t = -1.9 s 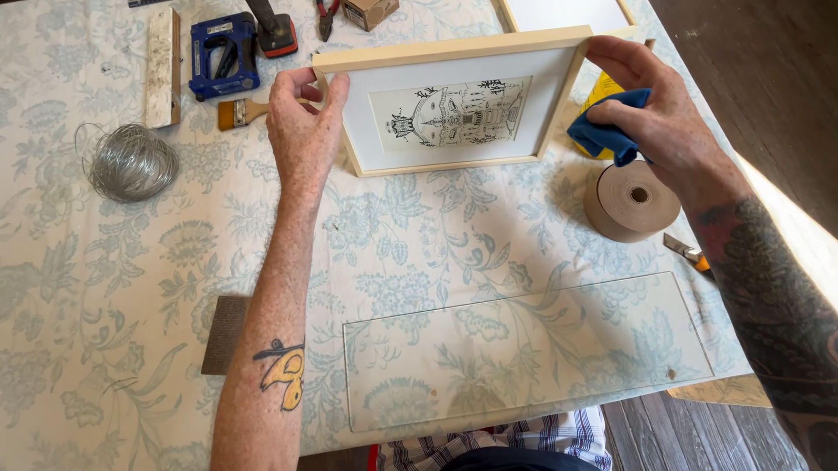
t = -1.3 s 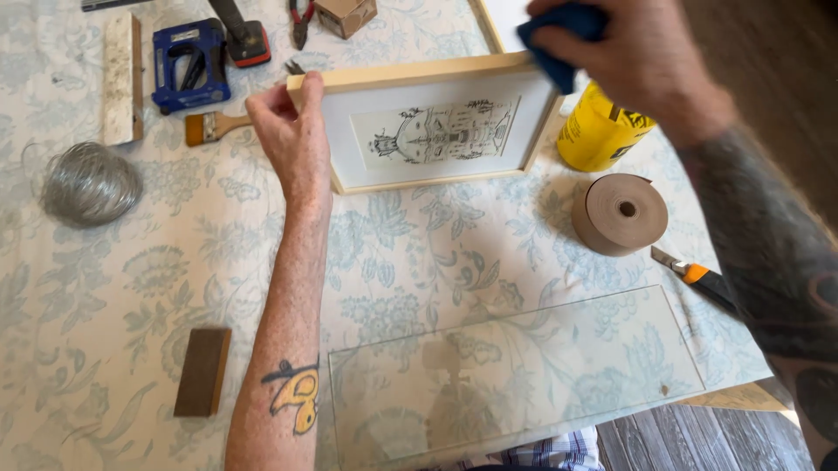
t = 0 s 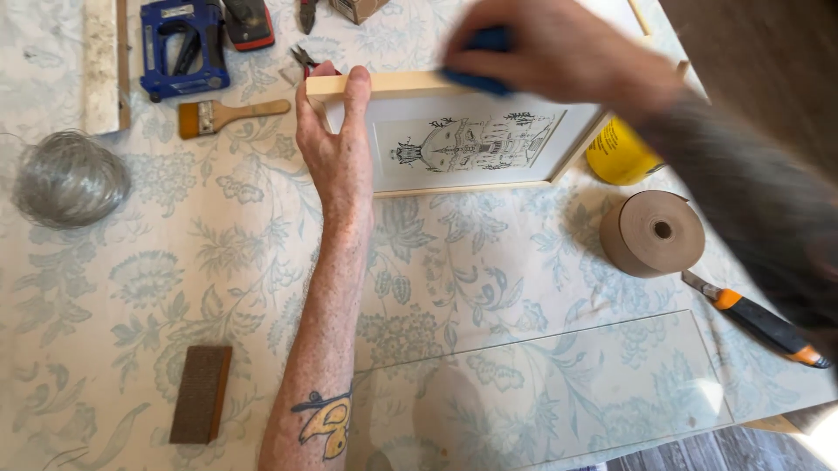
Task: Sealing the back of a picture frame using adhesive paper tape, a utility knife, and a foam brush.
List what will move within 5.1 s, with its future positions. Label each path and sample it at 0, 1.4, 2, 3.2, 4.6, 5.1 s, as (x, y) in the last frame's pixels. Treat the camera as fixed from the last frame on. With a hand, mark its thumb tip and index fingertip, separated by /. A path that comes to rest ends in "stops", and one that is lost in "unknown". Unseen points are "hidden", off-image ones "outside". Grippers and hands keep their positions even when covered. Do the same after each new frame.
wooden picture frame: (452, 133) (459, 135) (447, 141) (431, 208) (468, 216) (468, 216)
blue cloth: (479, 62) (492, 56) (741, 62) (535, 223) (292, 263) (292, 263)
roll of brown paper tape: (655, 233) (655, 233) (655, 233) (655, 233) (655, 233) (634, 250)
left hand: (355, 73)/(334, 64) (352, 74)/(336, 65) (345, 92)/(325, 79) (394, 243)/(340, 224) (497, 267)/(482, 215) (629, 269)/(637, 194)
right hand: (456, 64)/(447, 59) (477, 66)/(470, 63) (750, 60)/(732, 53) (528, 202)/(543, 158) (675, 272)/(716, 208) (648, 297)/(692, 218)

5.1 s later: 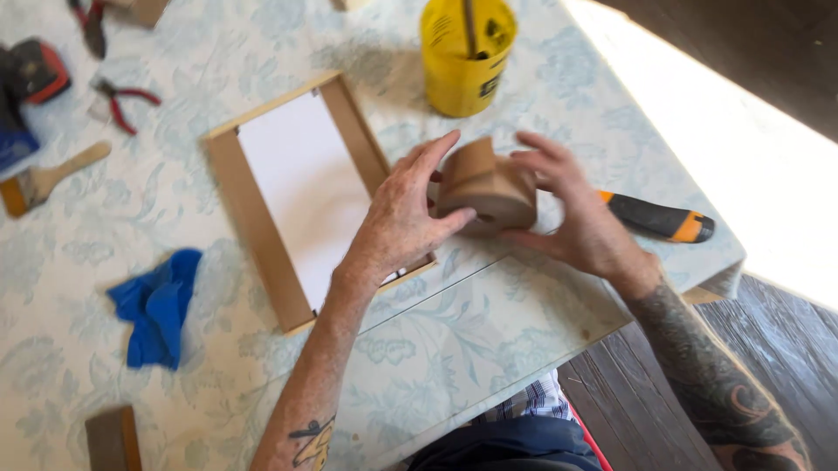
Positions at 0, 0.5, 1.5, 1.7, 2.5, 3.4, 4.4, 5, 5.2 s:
roll of brown paper tape: (486, 191) (491, 205) (488, 211) (494, 202) (515, 197) (497, 233) (482, 238) stops
left hand: (473, 217)/(459, 135) (370, 223)/(372, 204) (282, 343)/(267, 330) (280, 342)/(267, 331) (275, 341)/(268, 336) (274, 339)/(269, 337) (275, 339)/(268, 332) (272, 339)/(267, 335) (265, 342)/(263, 334)
right hand: (500, 239)/(510, 147) (483, 244)/(494, 184) (460, 264)/(460, 198) (463, 254)/(454, 197) (495, 243)/(484, 193) (470, 267)/(456, 212) (451, 278)/(436, 219) stops

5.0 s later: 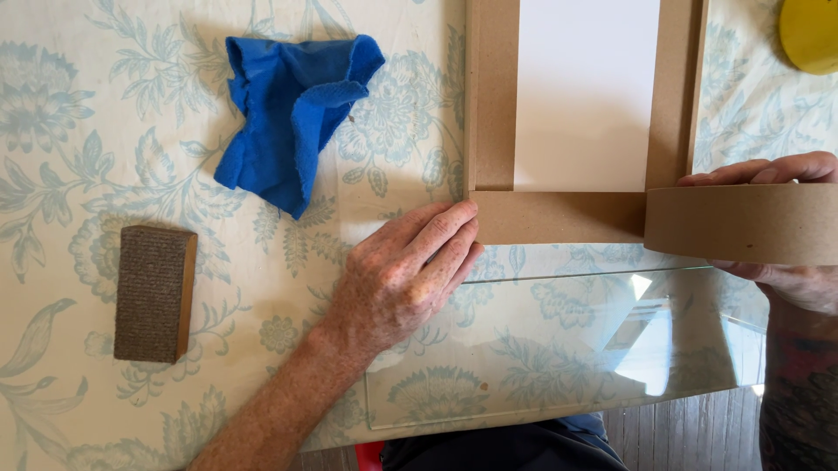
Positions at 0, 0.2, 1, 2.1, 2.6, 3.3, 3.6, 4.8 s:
roll of brown paper tape: (744, 224) (743, 222) (767, 223) (815, 214) (813, 215) (788, 224) (776, 226) outside
left hand: (474, 235)/(471, 226) (468, 235)/(470, 224) (488, 235)/(484, 229) (480, 234)/(481, 226) (479, 234)/(481, 226) (478, 237)/(477, 229) (480, 239)/(475, 236) (729, 319)/(707, 309)
right hand: (725, 264)/(758, 182) (723, 263)/(760, 181) (745, 273)/(766, 185) (779, 257)/(812, 183) (779, 260)/(812, 184) (761, 259)/(791, 187) (757, 262)/(780, 188) outside

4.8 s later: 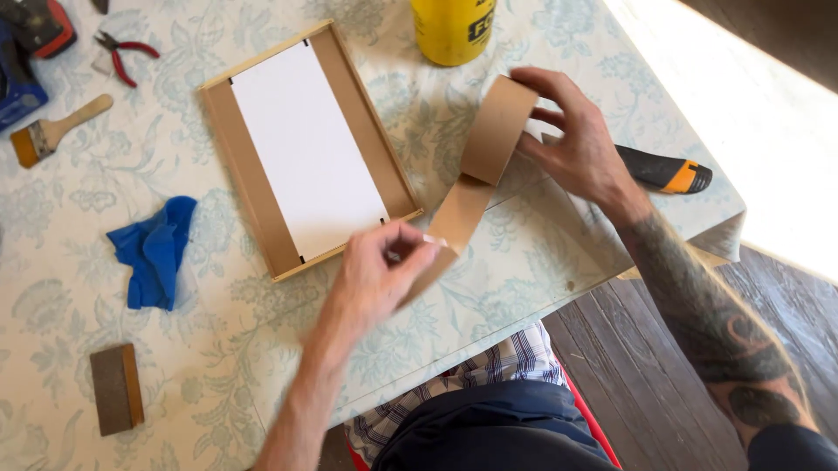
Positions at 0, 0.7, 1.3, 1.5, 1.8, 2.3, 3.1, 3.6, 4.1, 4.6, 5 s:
roll of brown paper tape: (499, 128) (489, 108) stops
left hand: (437, 255)/(434, 254) (518, 274)/(515, 261) (502, 168)/(494, 149) (490, 162)/(487, 151) (475, 154)/(473, 153) (488, 165)/(473, 150) (488, 153)/(478, 142) (488, 147)/(485, 145) (508, 170)/(506, 167) (489, 183)/(488, 187) (489, 185)/(490, 185)
right hand: (510, 133)/(513, 74) (549, 217)/(528, 173) (524, 164)/(516, 145) (521, 157)/(513, 147) (543, 136)/(515, 133) (521, 162)/(531, 138) (514, 158)/(529, 137) (523, 160)/(527, 147) (519, 163)/(516, 155) (532, 166)/(529, 160) (519, 184)/(520, 175)

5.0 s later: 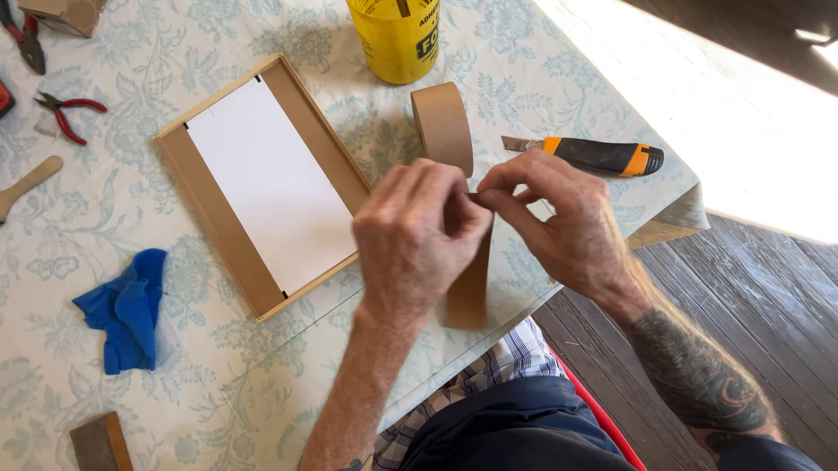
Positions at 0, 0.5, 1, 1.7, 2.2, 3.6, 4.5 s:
orange and black utility knife: (587, 154) (587, 154) (577, 151) (571, 221) (564, 197) (570, 181) (569, 185)
left hand: (454, 196)/(454, 197) (487, 210)/(486, 200) (460, 219)/(457, 199) (435, 208)/(435, 188) (471, 211)/(468, 189) (488, 216)/(491, 206) (480, 208)/(490, 205)
right hand: (483, 191)/(482, 183) (492, 195)/(494, 190) (564, 162)/(574, 129) (569, 238)/(556, 204) (557, 219)/(544, 178) (566, 201)/(555, 162) (565, 203)/(555, 165)

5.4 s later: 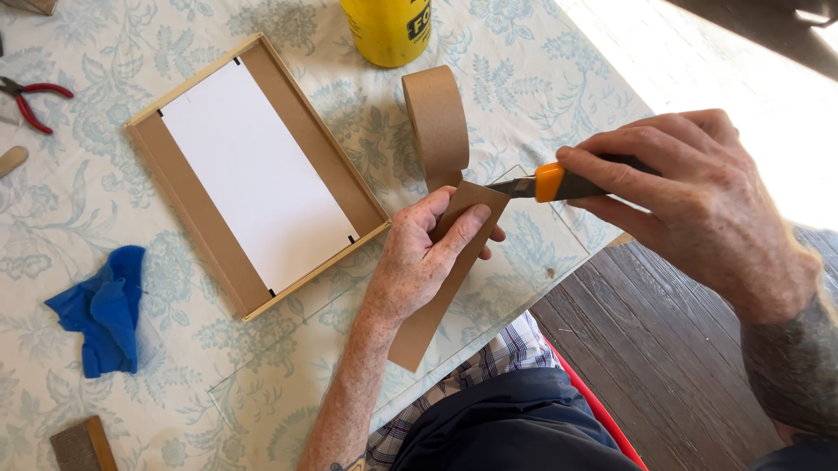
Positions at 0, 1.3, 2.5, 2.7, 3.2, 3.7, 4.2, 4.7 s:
roll of brown paper tape: (436, 119) (436, 119) (433, 115) (414, 120) (435, 121) (428, 112) stops
cut strip of brown paper tape: hidden (438, 286) (373, 236) (374, 286) (381, 323) stops
orange and black utility knife: (576, 181) (570, 182) (584, 144) stops
yellow plastic cup: (389, 31) (389, 31) (389, 31) (389, 31) (389, 31) (389, 31) outside outside
left hand: (482, 210)/(493, 215) (494, 224)/(502, 237) (329, 143)/(365, 131) (307, 209)/(345, 186) (302, 369)/(268, 351) (389, 78)/outside (404, 38)/outside (405, 36)/outside
right hand: (573, 199)/(558, 155) (569, 191)/(561, 158) (437, 115)/(429, 53) (440, 110)/(421, 57) (434, 112)/(473, 93) outside outside outside

